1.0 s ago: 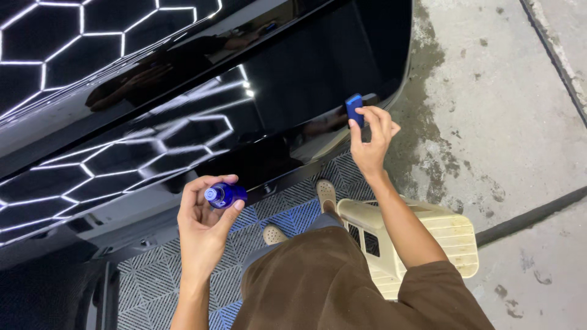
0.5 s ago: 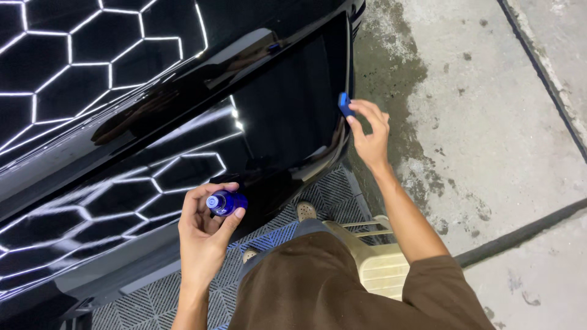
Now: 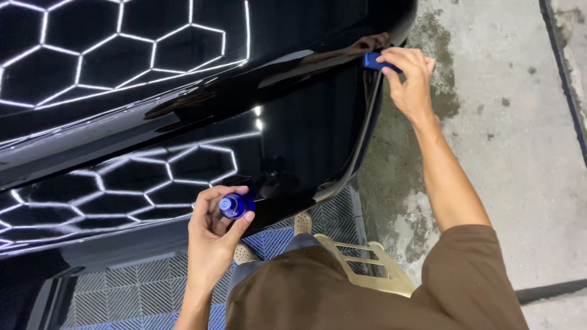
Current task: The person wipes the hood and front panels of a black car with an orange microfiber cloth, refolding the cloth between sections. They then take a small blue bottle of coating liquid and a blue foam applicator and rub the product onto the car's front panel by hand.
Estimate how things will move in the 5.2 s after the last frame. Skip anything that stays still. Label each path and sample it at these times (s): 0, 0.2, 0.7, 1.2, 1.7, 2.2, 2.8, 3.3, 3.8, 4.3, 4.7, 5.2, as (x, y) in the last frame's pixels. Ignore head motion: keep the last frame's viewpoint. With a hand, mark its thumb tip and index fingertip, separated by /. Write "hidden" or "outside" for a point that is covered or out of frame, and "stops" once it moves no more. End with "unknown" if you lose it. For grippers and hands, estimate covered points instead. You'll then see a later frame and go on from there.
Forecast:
small blue coating bottle: (236, 205) (234, 205) (164, 251) (101, 291) (98, 294) (111, 281) (114, 276) (112, 278) (105, 290) (127, 277) (167, 258) (188, 246)
blue foam applicator: (378, 61) (350, 71) (229, 129) (99, 181) (149, 229) (193, 151) (150, 190) (296, 198) (129, 233) (288, 208) (319, 187) (345, 110)
left hand: (252, 214)/(236, 190) (249, 214)/(232, 191) (182, 257)/(161, 238) (117, 293)/(95, 278) (114, 298)/(95, 281) (127, 286)/(107, 268) (129, 282)/(111, 262) (124, 286)/(112, 266) (118, 297)/(102, 277) (139, 285)/(127, 263) (177, 269)/(169, 246) (201, 254)/(189, 231)
right hand: (383, 70)/(381, 61) (361, 77)/(355, 73) (239, 134)/(231, 130) (110, 185)/(101, 183) (164, 236)/(145, 235) (197, 163)/(195, 151) (153, 205)/(149, 192) (292, 204)/(297, 195) (134, 243)/(128, 236) (283, 215)/(289, 210) (316, 199)/(322, 192) (346, 125)/(351, 113)

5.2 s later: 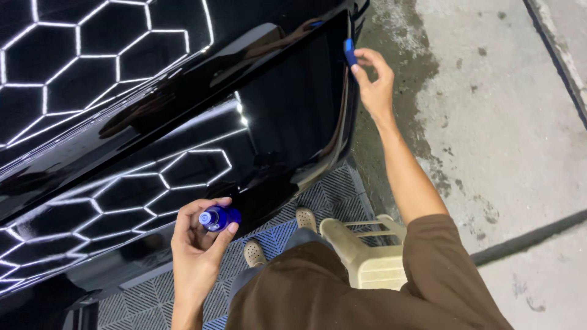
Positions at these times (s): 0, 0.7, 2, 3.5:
small blue coating bottle: (218, 218) (223, 226) (157, 280) (150, 278)
blue foam applicator: (350, 52) (300, 56) (167, 227) (193, 177)
left hand: (234, 225)/(216, 202) (240, 230)/(219, 211) (173, 282)/(150, 269) (166, 282)/(146, 266)
right hand: (354, 69)/(357, 54) (312, 60)/(305, 56) (185, 229)/(164, 234) (202, 193)/(195, 180)

